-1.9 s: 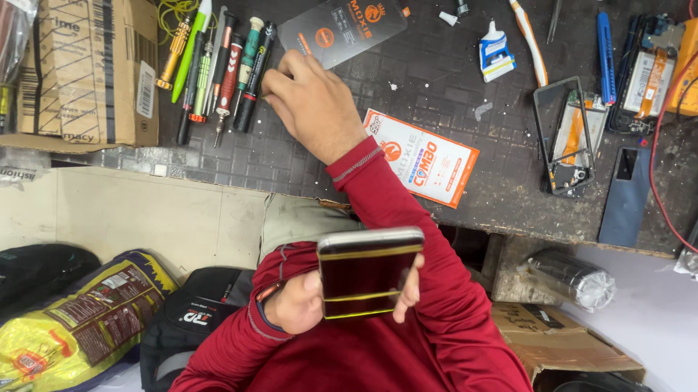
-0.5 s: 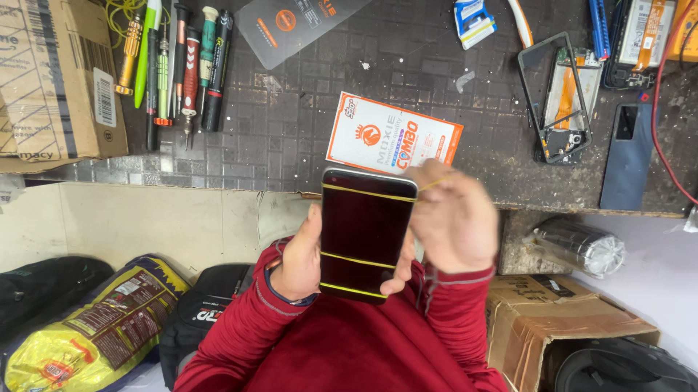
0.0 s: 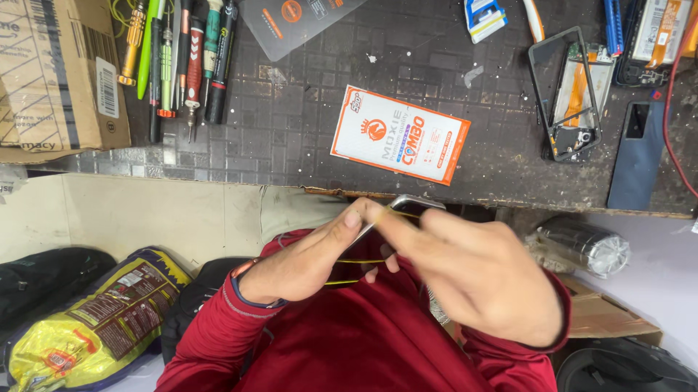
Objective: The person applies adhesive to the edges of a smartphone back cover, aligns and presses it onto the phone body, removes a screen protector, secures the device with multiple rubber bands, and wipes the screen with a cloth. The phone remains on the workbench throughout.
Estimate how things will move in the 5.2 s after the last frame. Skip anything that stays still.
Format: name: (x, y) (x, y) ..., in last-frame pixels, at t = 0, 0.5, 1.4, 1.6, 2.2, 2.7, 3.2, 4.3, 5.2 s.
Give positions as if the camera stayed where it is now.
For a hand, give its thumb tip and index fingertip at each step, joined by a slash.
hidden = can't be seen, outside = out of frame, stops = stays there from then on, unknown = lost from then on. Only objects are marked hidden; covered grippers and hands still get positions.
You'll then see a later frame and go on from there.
smartphone with black screen: (376, 234) (374, 256) (382, 257) (384, 254) (394, 255) (396, 279) (406, 247) (396, 241) (384, 226)
yellow rubber band: (401, 213) (367, 245) (387, 250) (388, 247) (394, 260) (398, 287) (409, 235) (405, 227) (388, 214)
left hand: (351, 210)/(400, 232) (355, 207)/(411, 227) (386, 277)/(393, 216) (391, 281)/(410, 222) (393, 276)/(414, 239) (396, 298)/(429, 241) (401, 280)/(405, 213) (360, 206)/(431, 220) (347, 219)/(401, 192)
right hand: (426, 263)/(392, 221) (399, 263)/(383, 243) (395, 283)/(396, 275) (395, 269)/(395, 261) (405, 277)/(407, 264) (476, 203)/(449, 210) (376, 289)/(390, 236) (465, 240)/(453, 231) (444, 223)/(445, 205)

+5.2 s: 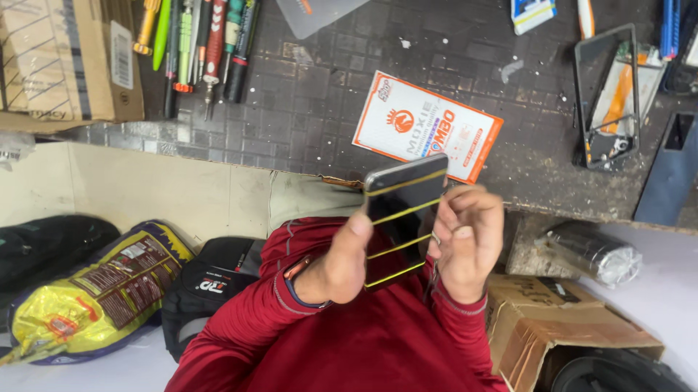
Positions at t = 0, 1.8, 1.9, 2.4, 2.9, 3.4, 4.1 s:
smartphone with black screen: (401, 223) (341, 255) (332, 245) (394, 224) (371, 199) (399, 173) (463, 246)
yellow rubber band: (406, 211) (344, 257) (336, 248) (396, 212) (372, 178) (397, 141) (426, 229)
yellow rubber band: hidden hidden outside (411, 89) (523, 153) (451, 200) (458, 241)
left hand: (364, 214)/(420, 189) (279, 277)/(374, 201) (266, 254)/(348, 171) (342, 185)/(439, 179) (323, 150)/(414, 160) (353, 123)/(425, 124) (376, 163)/(421, 187)

